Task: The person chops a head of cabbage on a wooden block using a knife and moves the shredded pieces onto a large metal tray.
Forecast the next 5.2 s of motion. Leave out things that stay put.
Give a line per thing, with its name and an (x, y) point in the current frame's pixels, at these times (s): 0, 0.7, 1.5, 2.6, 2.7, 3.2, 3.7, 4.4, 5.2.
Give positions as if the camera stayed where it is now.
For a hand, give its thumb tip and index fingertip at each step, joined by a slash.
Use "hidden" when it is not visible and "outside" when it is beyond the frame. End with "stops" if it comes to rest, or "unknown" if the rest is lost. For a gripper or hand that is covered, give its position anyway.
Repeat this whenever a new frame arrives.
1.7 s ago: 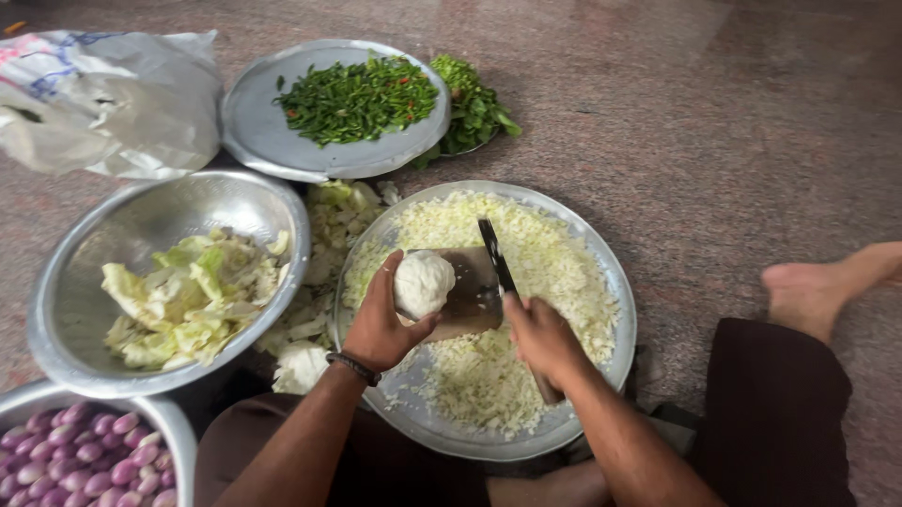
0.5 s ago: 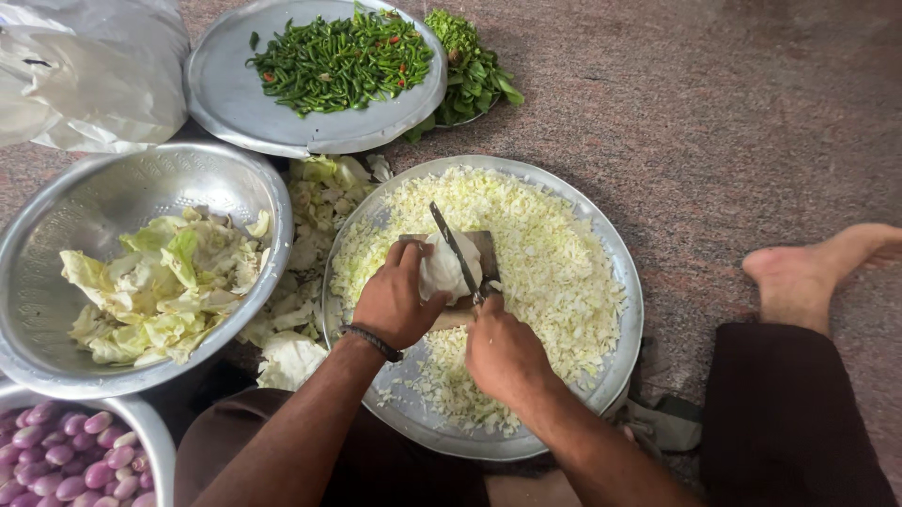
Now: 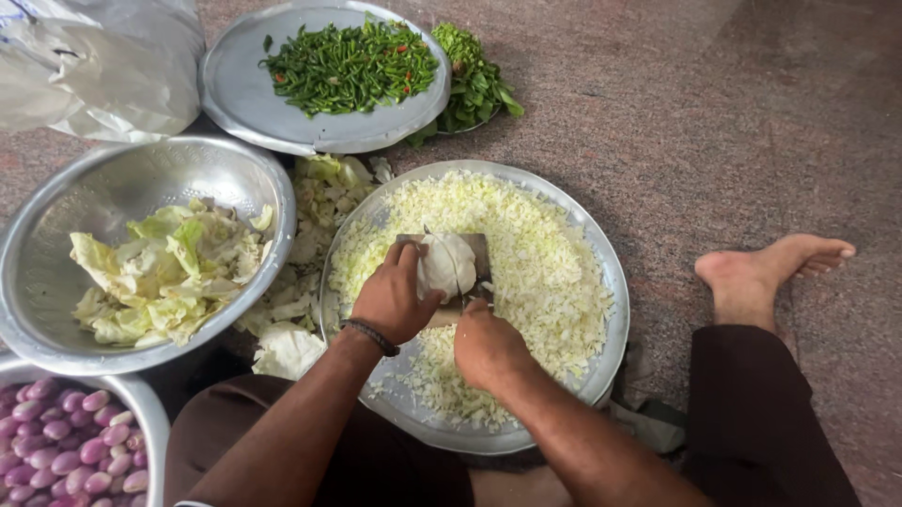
kitchen knife: (464, 293) (460, 295) (532, 298) (515, 315) (515, 315) (486, 318) (503, 301) (437, 246) (510, 310)
white cabbage half: (461, 263) (458, 257) (456, 245) (459, 268) (457, 262) (433, 265) (434, 269) (436, 274) (421, 268)
white cabbage half: (434, 269) (347, 278) (354, 313) stops
left hand: (437, 299)/(419, 253) (371, 302)/(329, 260) (446, 259)/(438, 252) (460, 303)/(438, 241) (447, 291)/(439, 225) (444, 289)/(423, 242) (444, 302)/(414, 240) (432, 310)/(418, 243) (432, 295)/(422, 237)
right hand: (475, 339)/(485, 314) (477, 351)/(492, 343) (533, 351)/(544, 359) (514, 360)/(522, 367) (515, 357)/(524, 364) (500, 370)/(512, 370) (510, 357)/(526, 348) (458, 310)/(471, 301) (519, 370)/(528, 362)

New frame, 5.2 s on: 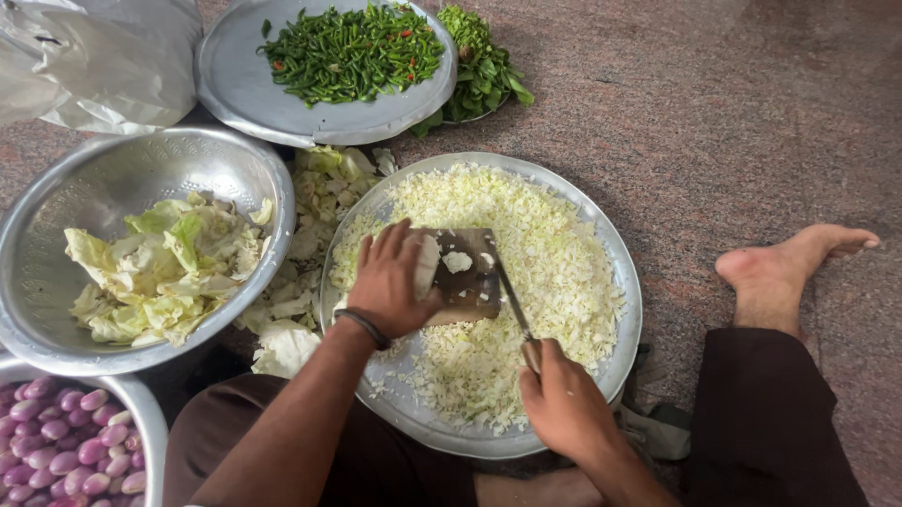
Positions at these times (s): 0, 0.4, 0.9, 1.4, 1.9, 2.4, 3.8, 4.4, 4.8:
kitchen knife: (516, 310) (533, 303) (507, 311) (500, 297) (491, 290) (483, 300) (474, 288) (468, 300) (469, 282)
white cabbage half: (424, 265) (421, 266) (417, 267) (461, 270) stops
left hand: (435, 294)/(425, 233) (457, 245)/(450, 250) (390, 271)/(395, 216) (458, 288)/(448, 240) (456, 284)/(447, 247) (457, 284)/(447, 249) (448, 298)/(439, 256) (446, 298)/(438, 259) (442, 293)/(432, 257)
right hand: (523, 373)/(533, 364) (539, 369)/(555, 358) (520, 368)/(531, 362) (510, 360)/(522, 353) (500, 344)/(517, 336) (490, 339)/(500, 326) (483, 340)/(504, 336) (480, 354)/(497, 325) (479, 341)/(502, 337)

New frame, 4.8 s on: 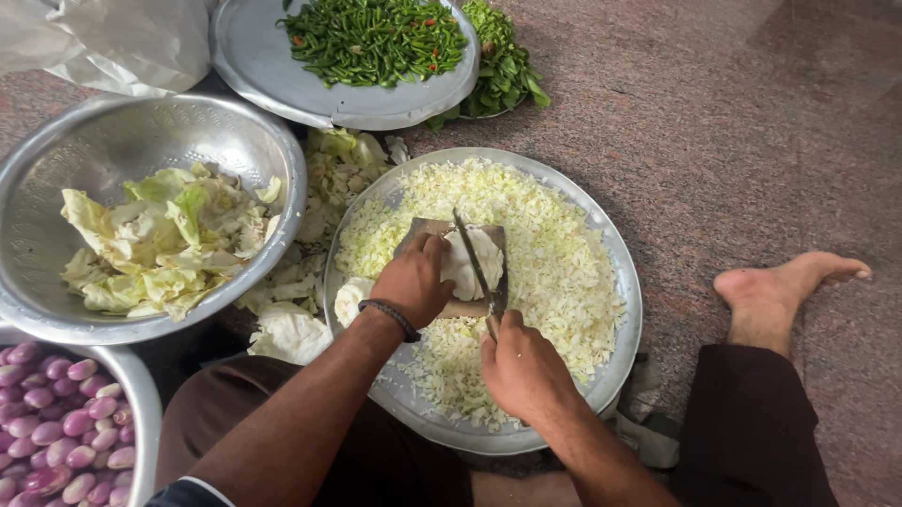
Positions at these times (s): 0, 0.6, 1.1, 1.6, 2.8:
kitchen knife: (481, 277) (472, 303) (470, 269) (465, 277) (462, 290)
right hand: (486, 336)/(508, 334) (481, 359)/(495, 336) (474, 328)/(493, 326) (476, 337)/(493, 329) (478, 351)/(493, 334)

